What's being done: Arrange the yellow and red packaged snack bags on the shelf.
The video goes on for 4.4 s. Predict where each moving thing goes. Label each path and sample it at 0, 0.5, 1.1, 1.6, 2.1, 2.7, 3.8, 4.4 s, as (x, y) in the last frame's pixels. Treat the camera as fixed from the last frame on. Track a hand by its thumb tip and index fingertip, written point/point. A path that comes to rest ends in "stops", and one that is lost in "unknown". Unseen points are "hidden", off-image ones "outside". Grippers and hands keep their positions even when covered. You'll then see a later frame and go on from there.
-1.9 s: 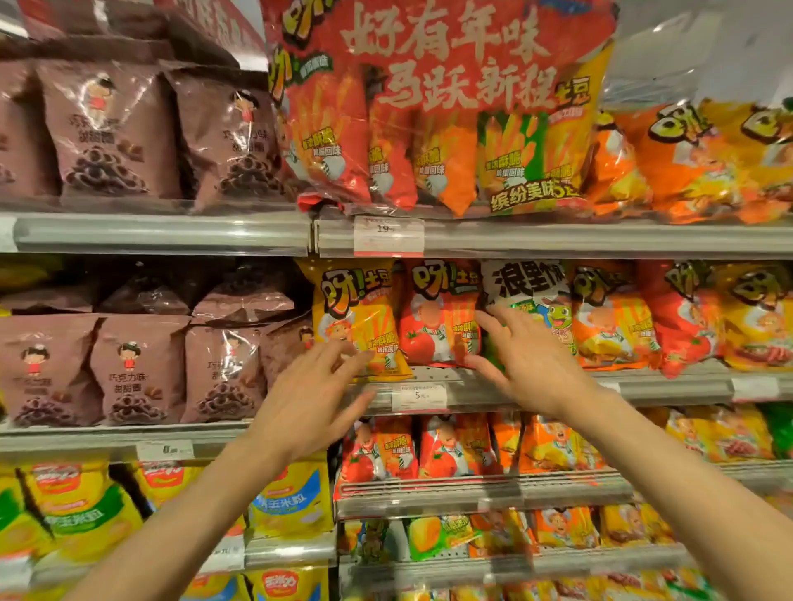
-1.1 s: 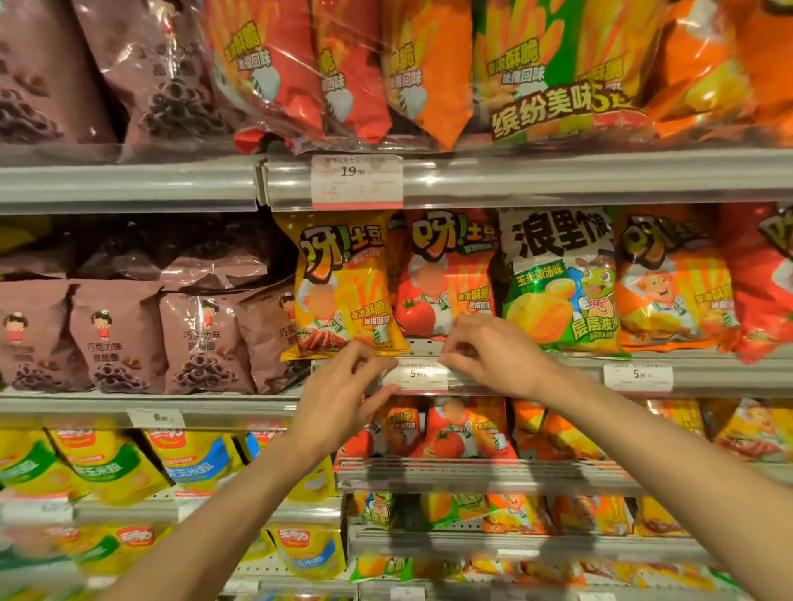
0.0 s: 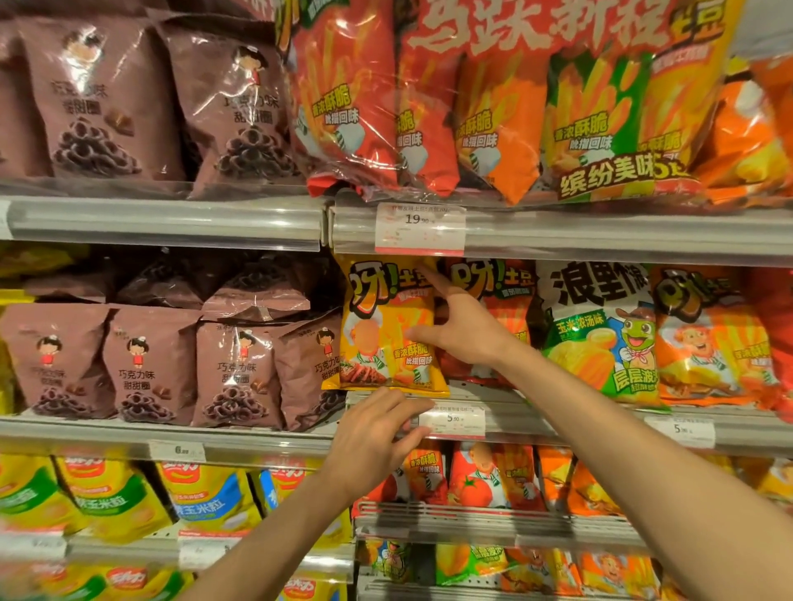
red tomato potato stick bag: (493, 304) (493, 304) (493, 304) (485, 323) (485, 323) (483, 322) (500, 321) (500, 321)
left hand: (429, 430)/(430, 406) (428, 427)/(430, 403) (448, 427)/(441, 406) (445, 424)/(444, 404) (444, 424)/(444, 403) (443, 425)/(443, 403) (564, 544)/(527, 495) (676, 459)/(661, 427)
right hand: (405, 330)/(421, 261) (403, 329)/(422, 265) (517, 341)/(536, 302) (504, 315)/(527, 297) (500, 327)/(525, 272) (501, 336)/(531, 290) (738, 588)/(745, 533) (776, 457)/(768, 431)

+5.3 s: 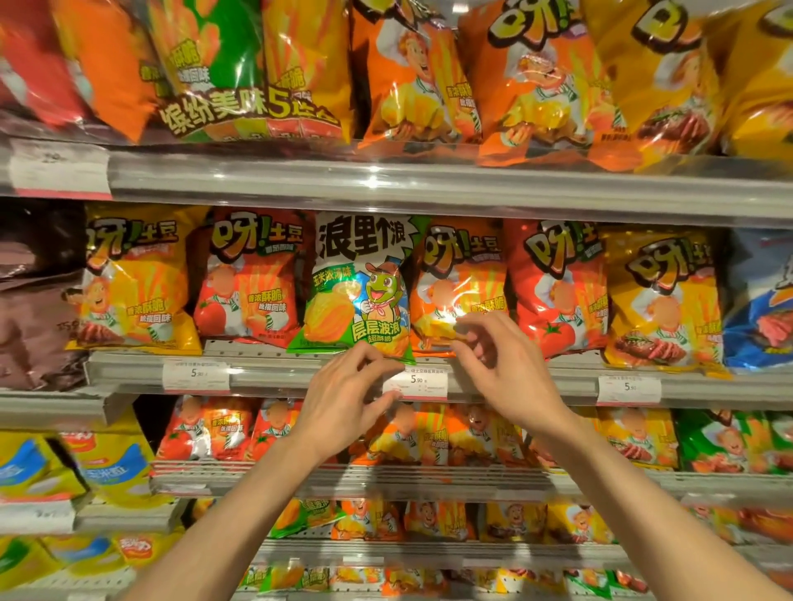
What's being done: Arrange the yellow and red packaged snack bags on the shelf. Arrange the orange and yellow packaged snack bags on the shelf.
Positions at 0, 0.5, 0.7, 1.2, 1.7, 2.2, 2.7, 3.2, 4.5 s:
left hand: (398, 394)/(398, 366) (398, 392)/(399, 365) (397, 392)/(399, 365) (398, 391)/(400, 364) (400, 397)/(398, 371) (406, 395)/(399, 369) (407, 395)/(400, 368) (405, 392)/(399, 366) (528, 485)/(498, 440)
right hand: (455, 343)/(457, 321) (360, 302)/(378, 241) (364, 301)/(380, 224) (366, 307)/(374, 231) (476, 302)/(481, 276) (457, 321)/(483, 271) (458, 305)/(481, 264) (455, 304)/(478, 265) (632, 493)/(636, 443)

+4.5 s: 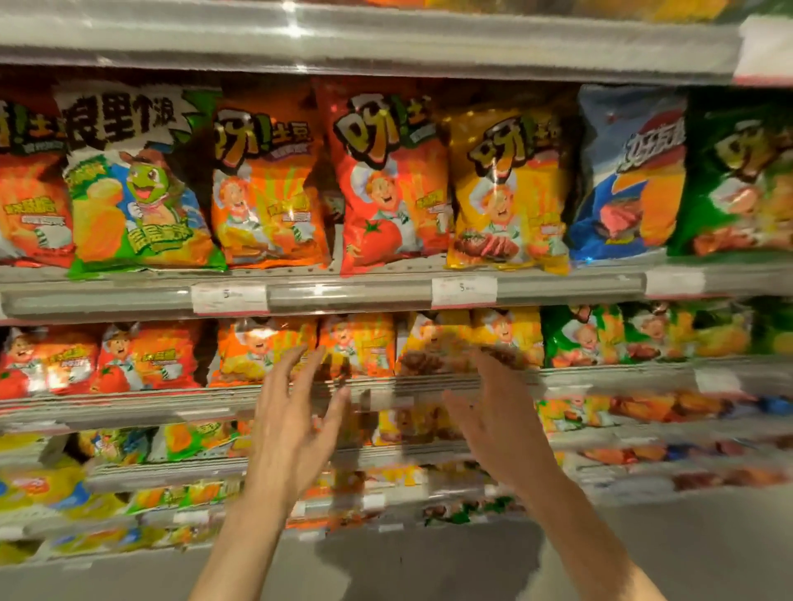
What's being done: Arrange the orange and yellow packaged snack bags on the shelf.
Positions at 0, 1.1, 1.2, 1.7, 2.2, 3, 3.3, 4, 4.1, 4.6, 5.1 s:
left hand: (343, 390)/(322, 350) (443, 301)/(440, 280) (443, 301)/(440, 281) (445, 301)/(442, 278) (441, 303)/(444, 277) (441, 300)/(441, 275) (439, 304)/(444, 284) (455, 300)/(450, 280) stops
right hand: (448, 389)/(469, 343) (507, 299)/(498, 273) (506, 300)/(497, 272) (512, 240)/(508, 215) (410, 167)/(427, 140) (404, 170)/(434, 134) (468, 153)/(479, 121) (525, 183)/(542, 185) (522, 183)/(547, 184) (543, 164)/(534, 187) (519, 214)/(564, 140)

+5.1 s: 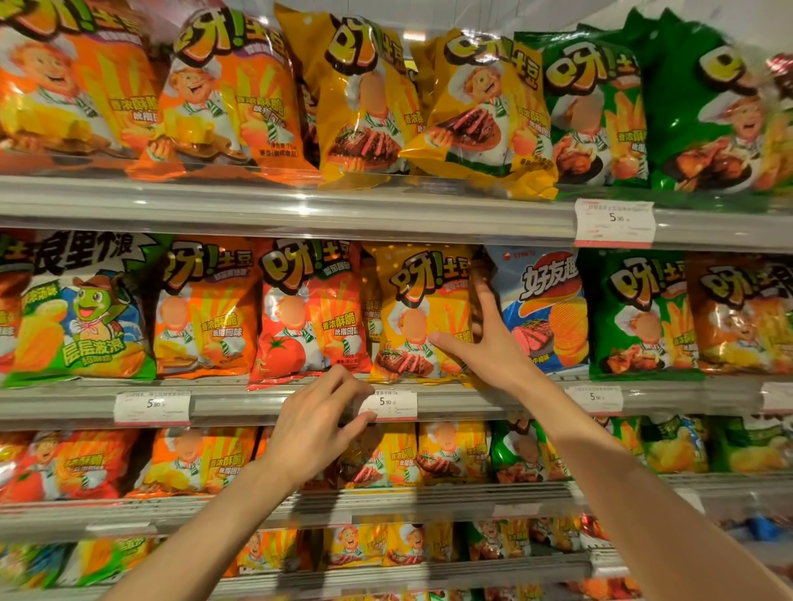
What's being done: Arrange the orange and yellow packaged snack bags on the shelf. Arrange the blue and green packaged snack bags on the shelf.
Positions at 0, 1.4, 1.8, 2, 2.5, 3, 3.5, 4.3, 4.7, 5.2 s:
left hand: (373, 416)/(367, 396) (382, 512)/(369, 460) (496, 515)/(458, 474) (553, 487)/(516, 449) (579, 418)/(566, 392) (577, 413)/(566, 391) (579, 413)/(570, 388) (579, 413)/(571, 389) (578, 412)/(572, 388) (591, 411)/(580, 389)
right hand: (429, 336)/(471, 272) (472, 522)/(496, 473) (590, 512)/(590, 471) (657, 485)/(648, 456) (633, 406)/(621, 386) (618, 403)/(614, 383) (624, 340)/(620, 319) (556, 331)/(570, 256) (548, 331)/(569, 258) (659, 320)/(668, 287)

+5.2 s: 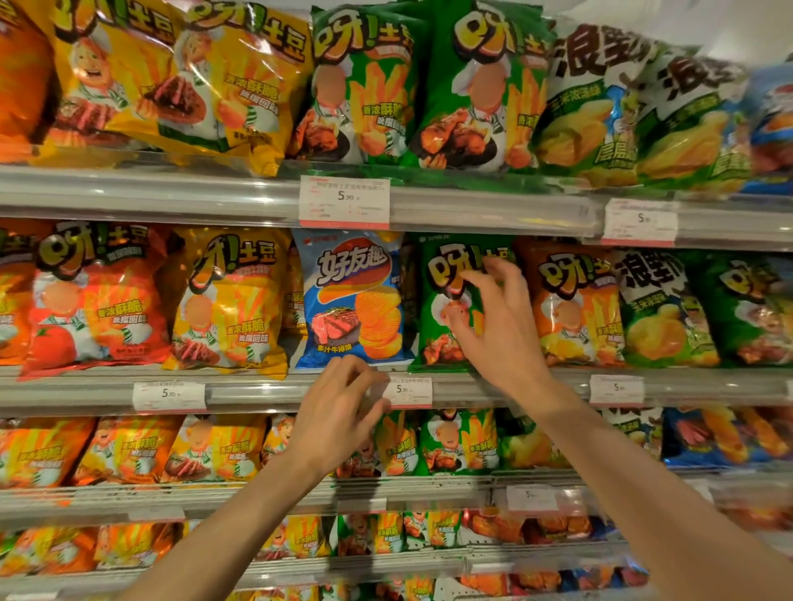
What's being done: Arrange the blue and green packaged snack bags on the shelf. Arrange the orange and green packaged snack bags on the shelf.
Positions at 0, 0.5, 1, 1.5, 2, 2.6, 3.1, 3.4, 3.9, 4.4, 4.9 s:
left hand: (387, 403)/(382, 381) (393, 399)/(383, 379) (390, 405)/(382, 382) (386, 405)/(381, 382) (383, 453)/(377, 410) (440, 533)/(423, 494) (602, 469)/(577, 434) (608, 408)/(602, 379) (599, 400)/(590, 375) (606, 399)/(595, 379) (602, 404)/(598, 378)
right hand: (453, 308)/(467, 274) (453, 319)/(500, 283) (455, 339)/(479, 288) (459, 340)/(493, 287) (455, 453)/(481, 404) (546, 530)/(547, 498) (703, 477)/(688, 454) (698, 406)/(685, 394) (649, 398)/(638, 378) (664, 368)/(652, 339) (595, 314)/(596, 254)

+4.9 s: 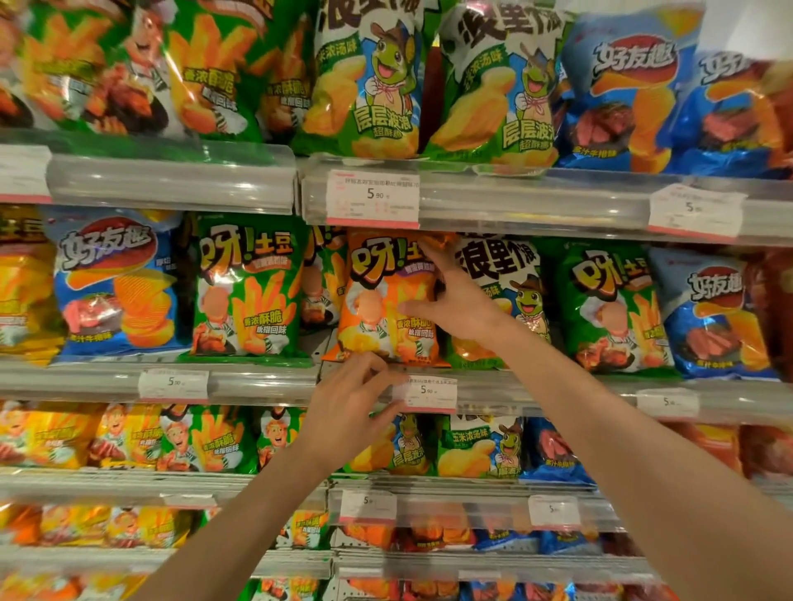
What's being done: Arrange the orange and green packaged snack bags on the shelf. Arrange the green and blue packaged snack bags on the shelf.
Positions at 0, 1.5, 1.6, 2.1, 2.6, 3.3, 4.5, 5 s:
green and white corn chip bag: (499, 291) (492, 302) (491, 302) (493, 299) (492, 301) (486, 300) (494, 296) (494, 296)
left hand: (399, 407)/(397, 379) (417, 400)/(414, 372) (416, 401)/(414, 372) (411, 404)/(410, 374) (408, 406)/(405, 373) (408, 407)/(406, 370) (444, 516)/(428, 470) (612, 484)/(588, 448)
right hand: (397, 307)/(418, 240) (504, 327)/(536, 281) (500, 327)/(536, 276) (497, 303)/(544, 248) (493, 319)/(537, 254) (472, 332)/(515, 263) (567, 543)/(579, 508) (747, 491)/(734, 478)

